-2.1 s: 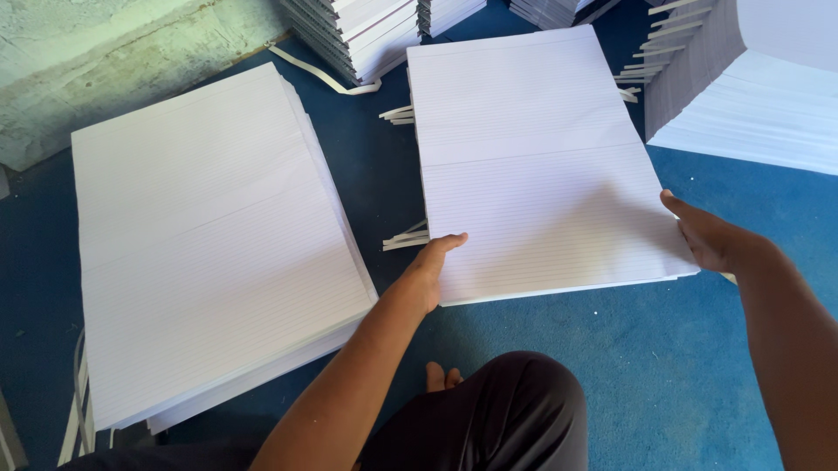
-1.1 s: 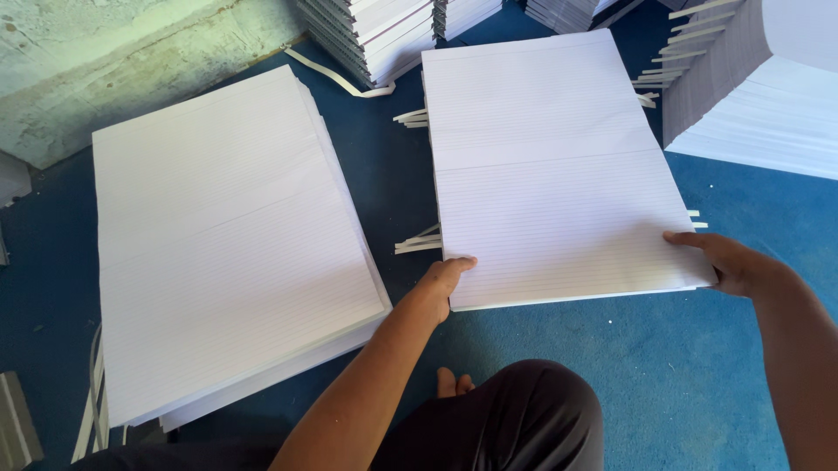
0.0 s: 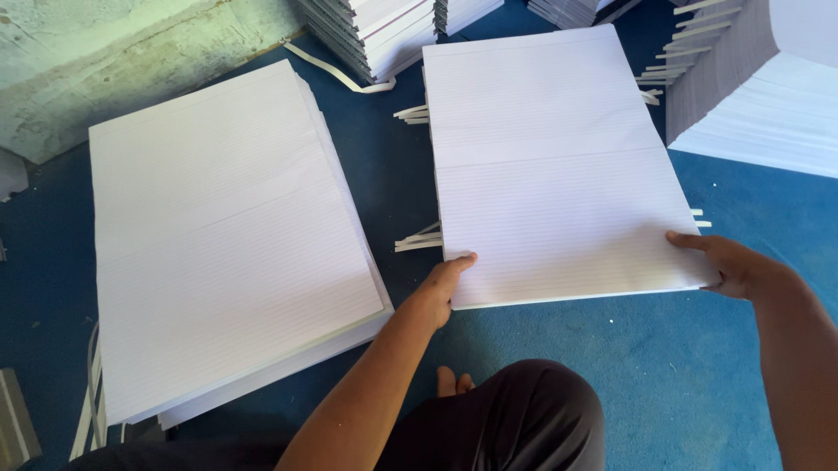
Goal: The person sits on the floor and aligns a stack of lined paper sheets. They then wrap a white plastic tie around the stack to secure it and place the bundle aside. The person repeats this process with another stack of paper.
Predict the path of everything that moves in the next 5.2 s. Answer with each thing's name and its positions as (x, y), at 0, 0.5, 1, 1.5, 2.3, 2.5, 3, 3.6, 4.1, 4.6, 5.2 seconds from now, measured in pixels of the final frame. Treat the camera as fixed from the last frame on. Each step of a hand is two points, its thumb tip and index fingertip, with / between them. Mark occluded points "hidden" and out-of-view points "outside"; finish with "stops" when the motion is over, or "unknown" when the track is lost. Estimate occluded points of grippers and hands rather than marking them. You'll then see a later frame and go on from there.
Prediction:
stack of lined paper sheets: (551, 161) (556, 161) (557, 165) (573, 156) stops
left hand: (475, 254)/(474, 267) (472, 254)/(463, 273) (439, 237)/(432, 249) (309, 247)/(320, 243) (288, 324)/(284, 307) (291, 331)/(285, 309) (289, 333)/(283, 310) (299, 331)/(291, 309) (297, 327)/(291, 305) (221, 286)/(220, 273) (88, 354)/(76, 355)
right hand: (670, 234)/(687, 253) (674, 240)/(698, 252) (663, 204)/(703, 224) (518, 188)/(557, 160) (361, 305)/(375, 276) (364, 306)/(381, 281) (370, 300)/(386, 286) (380, 292)/(393, 291) (384, 290)/(391, 260) (383, 296)/(364, 273) (287, 287)/(295, 270)

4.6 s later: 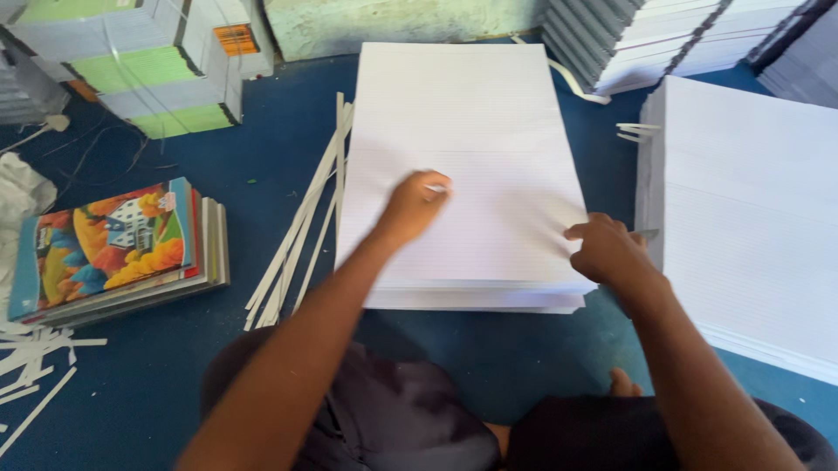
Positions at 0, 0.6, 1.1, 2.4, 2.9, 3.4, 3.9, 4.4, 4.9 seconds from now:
straight white tie strip: hidden hidden hidden (256, 170) (203, 103) (334, 37) (598, 109) (767, 169) (773, 214)
curved white tie strip: hidden hidden hidden (303, 154) (288, 111) (401, 75) (609, 164) (681, 237) (646, 277)
left hand: (448, 196)/(448, 185) (293, 214)/(278, 212) (295, 238)/(277, 231) (247, 180)/(244, 181) (202, 108)/(203, 113) (335, 35)/(343, 41) (566, 118)/(573, 115) (632, 166)/(653, 150) (634, 176)/(592, 195)
right hand: (589, 259)/(568, 234) (522, 214)/(525, 204) (464, 230)/(470, 219) (465, 241)/(471, 219) (469, 243)/(474, 225) (497, 179)/(505, 165) (710, 108)/(660, 116) (809, 168)/(799, 179) (827, 215)/(829, 222)

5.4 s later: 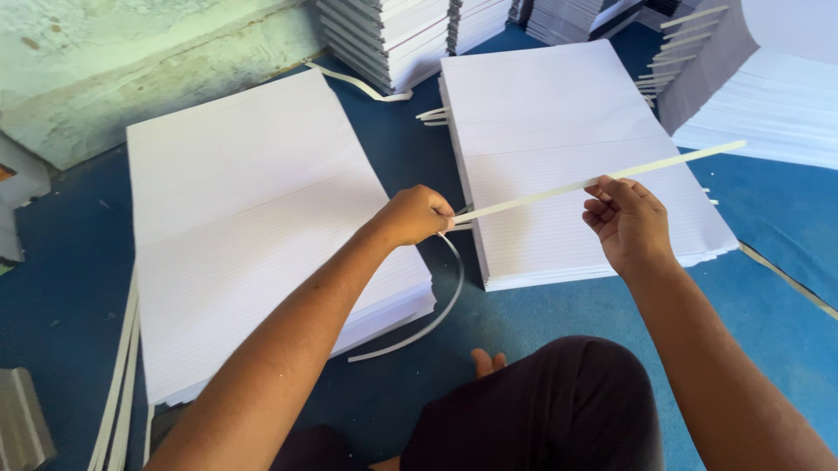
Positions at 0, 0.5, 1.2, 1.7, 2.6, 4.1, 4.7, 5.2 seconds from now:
straight white tie strip: (579, 186) (587, 198) (591, 191) (594, 191) (580, 194) (572, 190) (562, 195) (562, 195)
curved white tie strip: (458, 288) (465, 284) (458, 283) (459, 283) (456, 272) (456, 262) (451, 261) (469, 229)
left hand: (451, 224)/(451, 218) (467, 211)/(460, 216) (472, 207)/(464, 210) (472, 204)/(464, 205) (465, 202)/(462, 207) (471, 196)/(465, 205) (432, 193)/(431, 199) (425, 160)/(430, 160)
right hand: (605, 178)/(608, 185) (625, 196)/(623, 202) (632, 186)/(633, 195) (624, 192)/(631, 205) (631, 199)/(670, 203) (676, 181)/(694, 185) (663, 154)/(693, 146) (466, 210)/(464, 190)

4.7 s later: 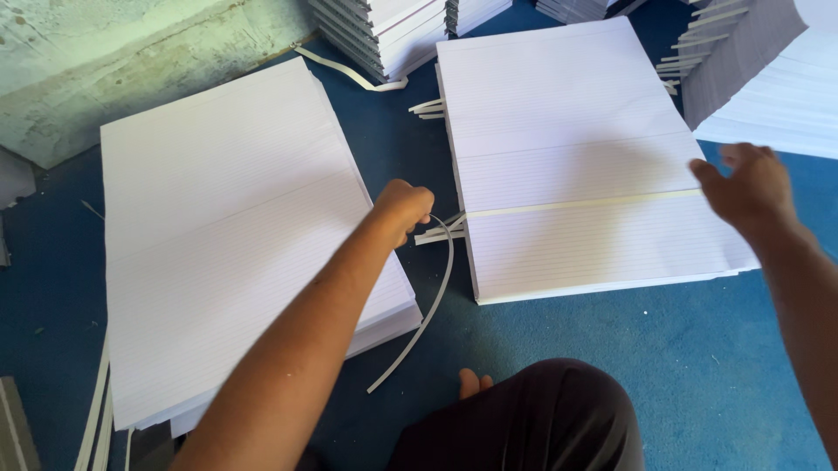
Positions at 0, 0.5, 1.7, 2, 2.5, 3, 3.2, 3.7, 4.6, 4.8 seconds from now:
curved white tie strip: (445, 281) (453, 270) (522, 153) (550, 117) (546, 74) (536, 80) stops
left hand: (426, 206)/(425, 213) (409, 182)/(416, 180) (399, 171)/(401, 164) (421, 145)/(428, 139) (438, 102)/(445, 97) (439, 103)/(443, 103) (437, 104)/(443, 101) (450, 98)/(441, 103) stops
right hand: (692, 164)/(730, 155) (454, 240)/(455, 213) (617, 150)/(616, 144) (628, 120)/(630, 112) (610, 104)/(632, 69) (601, 103)/(613, 88) (602, 100)/(613, 88) (605, 98)/(633, 86) (610, 80)/(639, 77) (607, 84)/(638, 80)

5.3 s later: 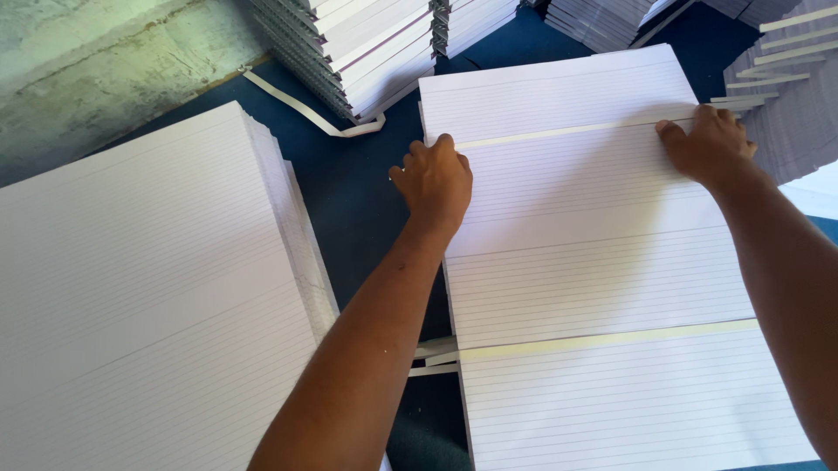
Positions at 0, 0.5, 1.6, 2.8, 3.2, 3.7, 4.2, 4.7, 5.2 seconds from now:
left hand: (454, 157)/(449, 160) (461, 156)/(450, 133) (342, 353)/(335, 300) (298, 456)/(296, 429) (302, 455)/(297, 429) outside/(298, 442) outside/(352, 452) (357, 465)/(346, 456) (331, 452)/(343, 444)
right hand: (661, 125)/(706, 111) (624, 153)/(679, 101) (406, 302)/(433, 265) (357, 415)/(388, 377) (366, 412)/(391, 378) (373, 395)/(393, 399) (389, 389)/(395, 370) (399, 382)/(391, 376) (400, 383)/(394, 375)

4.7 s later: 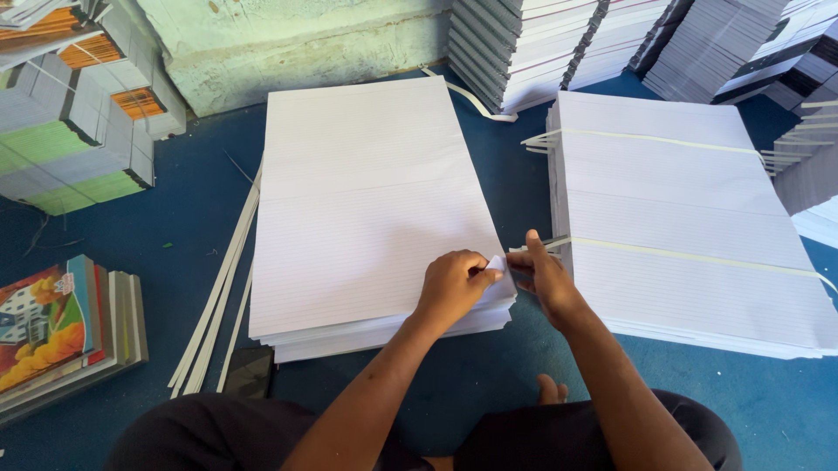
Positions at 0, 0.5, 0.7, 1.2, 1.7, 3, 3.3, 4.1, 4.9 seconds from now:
left hand: (501, 274)/(487, 278) (489, 260)/(487, 269) (483, 256)/(484, 270) (478, 253)/(482, 271) (489, 264)/(492, 265) (467, 245)/(472, 245) (419, 228)/(423, 228) (247, 220)/(257, 218) (278, 283)/(214, 266)
right hand: (535, 233)/(507, 257) (536, 234)/(508, 259) (535, 233)/(510, 260) (533, 233)/(512, 259) (532, 234)/(507, 259) (500, 272)/(513, 261) (500, 274)/(519, 263) (506, 275)/(524, 264) (508, 278)/(526, 270)

